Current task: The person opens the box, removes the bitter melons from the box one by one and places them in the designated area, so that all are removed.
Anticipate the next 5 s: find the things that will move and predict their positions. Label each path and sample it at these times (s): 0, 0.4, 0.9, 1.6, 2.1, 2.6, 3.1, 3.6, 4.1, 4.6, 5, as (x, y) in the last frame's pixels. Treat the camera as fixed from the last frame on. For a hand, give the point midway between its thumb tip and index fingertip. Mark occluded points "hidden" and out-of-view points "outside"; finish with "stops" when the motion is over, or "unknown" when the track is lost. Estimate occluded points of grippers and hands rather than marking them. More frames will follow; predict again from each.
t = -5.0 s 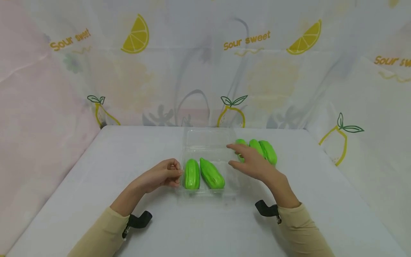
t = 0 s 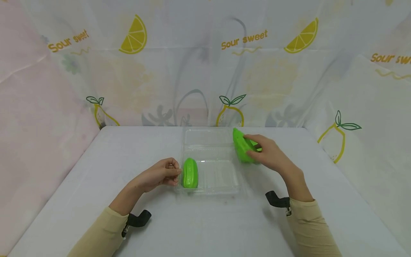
green bitter melon: (243, 145) (254, 142) (261, 142) (272, 138) (276, 139) (278, 142) (279, 146) stops
right hand: (243, 144) (253, 141) (260, 140) (270, 138) (274, 139) (277, 141) (278, 146) stops

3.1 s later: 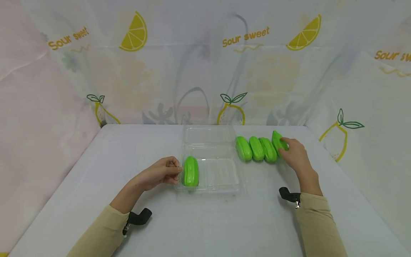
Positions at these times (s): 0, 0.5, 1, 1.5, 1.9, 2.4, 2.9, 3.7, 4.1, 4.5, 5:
right hand: (279, 144) (278, 146) (277, 146) (278, 146) (279, 146) (280, 144) (274, 141) (260, 141) (251, 143) (243, 144) (234, 147)

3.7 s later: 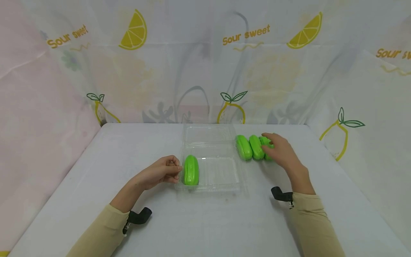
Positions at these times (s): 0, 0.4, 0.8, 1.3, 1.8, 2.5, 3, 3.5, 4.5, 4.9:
right hand: (260, 140) (252, 141) (243, 143) (234, 146) (221, 153) (206, 164) (199, 168) (195, 172) stops

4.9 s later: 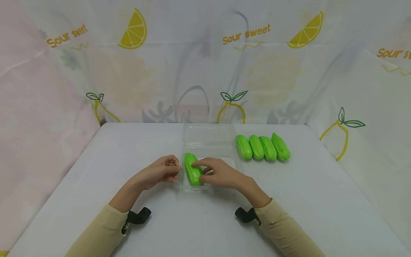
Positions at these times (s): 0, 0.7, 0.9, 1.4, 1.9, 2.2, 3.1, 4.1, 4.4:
green bitter melon: (194, 170) (196, 169) (197, 168) (200, 165) (203, 163) (206, 162) (219, 149) (235, 140) (238, 139)
right hand: (192, 173) (193, 172) (193, 172) (196, 170) (201, 169) (204, 167) (218, 155) (232, 145) (235, 143)

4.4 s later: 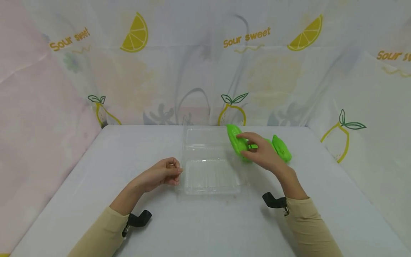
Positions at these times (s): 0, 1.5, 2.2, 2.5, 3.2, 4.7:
green bitter melon: (238, 141) (257, 134) (265, 133) (269, 133) (276, 133) (292, 140)
right hand: (236, 145) (257, 137) (265, 136) (269, 135) (278, 133) (291, 139)

